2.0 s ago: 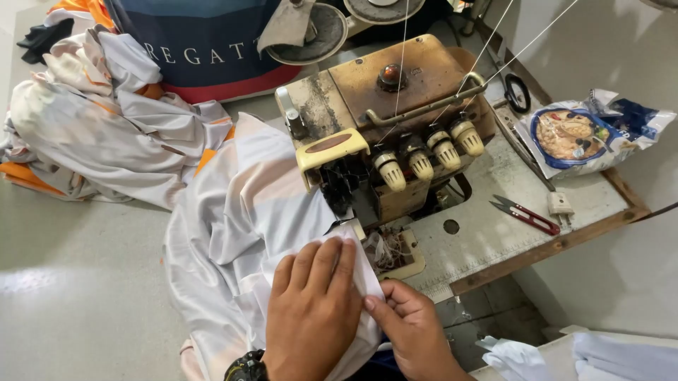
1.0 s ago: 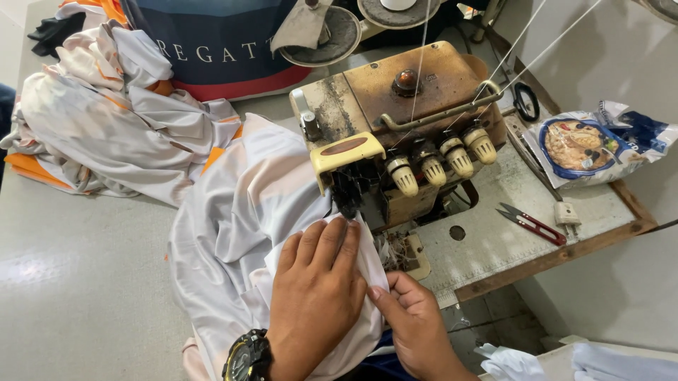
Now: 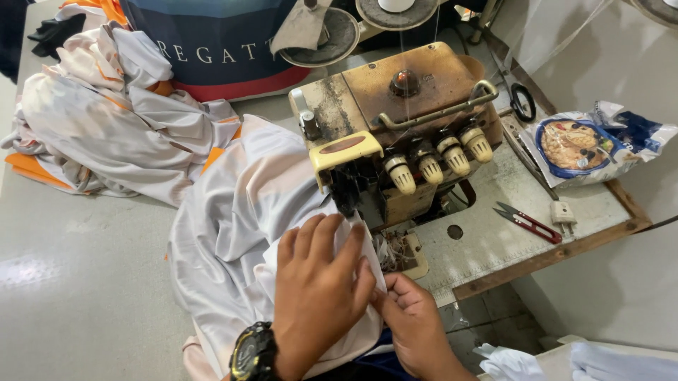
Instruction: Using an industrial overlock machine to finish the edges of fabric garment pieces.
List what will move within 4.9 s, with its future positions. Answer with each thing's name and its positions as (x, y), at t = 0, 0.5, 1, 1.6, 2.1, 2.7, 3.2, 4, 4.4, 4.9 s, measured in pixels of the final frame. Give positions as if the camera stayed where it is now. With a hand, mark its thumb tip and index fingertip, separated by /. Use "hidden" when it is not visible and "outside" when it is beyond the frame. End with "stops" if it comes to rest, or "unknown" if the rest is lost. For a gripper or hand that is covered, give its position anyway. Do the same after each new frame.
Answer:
white garment with orange trim: (257, 241) (274, 278) (249, 270) (252, 253) (289, 274) (254, 261) (268, 262) (267, 250) (275, 243) (265, 240)
left hand: (365, 260)/(359, 226) (298, 320)/(289, 294) (338, 271)/(340, 242) (316, 193)/(313, 176) (264, 292)/(253, 294) (330, 246)/(324, 221) (301, 169)/(301, 151) (313, 195)/(312, 173) (293, 146)/(296, 131) (223, 282)/(198, 269)
right hand: (371, 290)/(368, 294) (354, 297)/(350, 289) (371, 318)/(371, 313) (360, 270)/(359, 267) (346, 301)/(338, 293) (380, 343)/(380, 343) (359, 278)/(365, 284) (369, 303)/(368, 312) (355, 262)/(350, 267) (363, 299)/(358, 297)

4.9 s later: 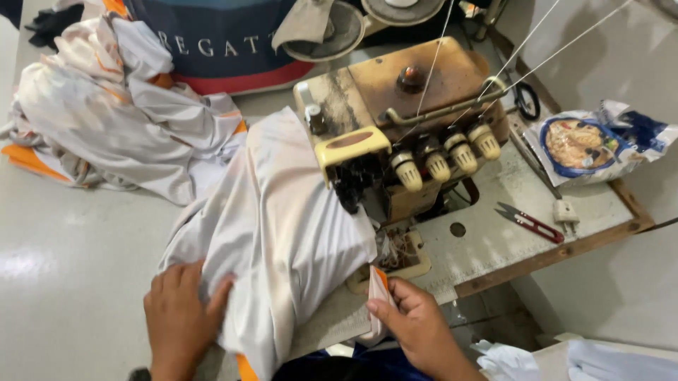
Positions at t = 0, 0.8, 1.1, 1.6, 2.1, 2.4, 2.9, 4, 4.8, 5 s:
white garment with orange trim: (270, 238) (222, 216) (232, 216) (217, 200) (197, 194) stops
pale pink fabric piece: (378, 302) (381, 286) (375, 280) (368, 270) (361, 302) (345, 299) (314, 266) (318, 247) stops
left hand: (229, 281)/(203, 267) (318, 212)/(316, 187) (365, 317)/(356, 307) (209, 301)/(212, 311) (332, 298)/(326, 310) (307, 283)/(333, 270) (271, 232)/(280, 250) (250, 230)/(262, 197) (354, 274)/(358, 238) (344, 259)/(349, 228)
right hand: (372, 300)/(367, 297) (374, 278)/(368, 274) (368, 271)/(363, 269) (366, 296)/(380, 303) (375, 306)/(372, 286) (392, 294)/(382, 290) (380, 258)/(370, 251) (358, 267)/(354, 260) (372, 272)/(362, 273) (370, 269)/(360, 270)

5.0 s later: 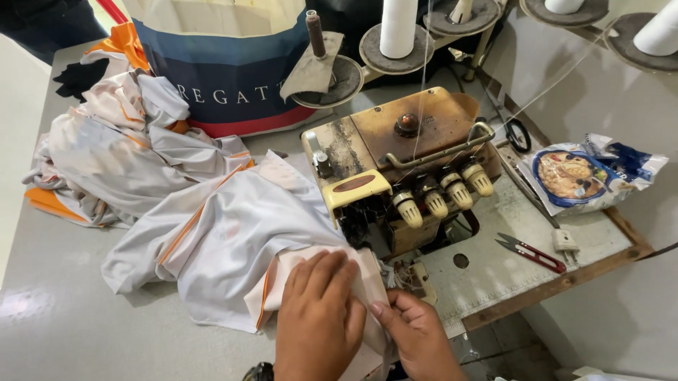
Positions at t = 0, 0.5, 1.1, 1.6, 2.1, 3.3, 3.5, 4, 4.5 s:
pale pink fabric piece: (323, 286) (340, 288) (316, 232) (318, 248) (318, 248) (318, 248) (317, 235) (315, 229) (299, 197)
pale pink fabric piece: hidden hidden (385, 343) (385, 332) (371, 343) (353, 347) (377, 342) (378, 333) (368, 336)
left hand: (350, 296)/(355, 265) (327, 230)/(327, 203) (347, 282)/(331, 249) (372, 360)/(358, 321) (354, 313)/(365, 304) (311, 333)/(299, 328) (339, 287)/(332, 262) (301, 247)/(298, 231) (358, 309)/(379, 293)
right hand: (376, 305)/(366, 306) (376, 303)/(373, 305) (373, 293)/(368, 297) (397, 349)/(405, 345) (375, 312)/(364, 306) (363, 326)/(355, 321) (386, 327)/(371, 325) (381, 302)/(372, 308) (378, 296)/(359, 280)

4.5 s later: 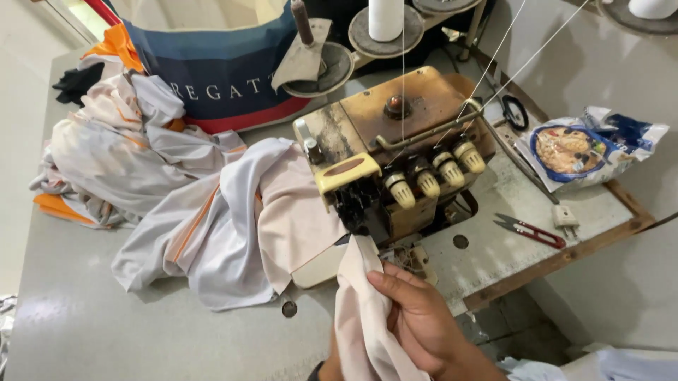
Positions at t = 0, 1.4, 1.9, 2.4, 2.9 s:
pale pink fabric piece: (366, 312) (338, 280) (325, 247) stops
left hand: (354, 287)/(376, 272) (333, 246)/(333, 222) (363, 265)/(343, 247) (348, 254)/(324, 212) (342, 246)/(327, 195)
right hand: (373, 273)/(355, 260) (371, 284)/(364, 284) (371, 280)/(366, 292) (372, 276)/(374, 268) (374, 275)/(358, 244)

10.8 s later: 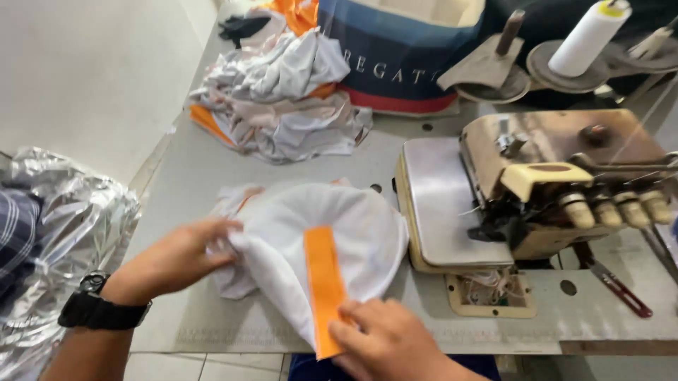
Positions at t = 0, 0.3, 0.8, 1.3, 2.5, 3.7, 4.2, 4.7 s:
white garment with orange trim: (312, 249) (306, 251) (302, 247) (332, 248) (362, 244) (372, 241) (359, 237) (347, 247)
left hand: (229, 254)/(242, 228) (303, 263)/(300, 252) (316, 253)/(296, 259) (386, 302)/(381, 231) (491, 266)/(485, 254) (494, 255)/(495, 252) (478, 219)/(482, 214) (446, 221)/(446, 195)
right hand: (340, 342)/(339, 320) (330, 280)/(327, 268) (318, 295)/(329, 253) (416, 260)/(407, 233) (499, 263)/(499, 240) (500, 270)/(500, 252) (546, 276)/(541, 270) (613, 303)/(613, 287)

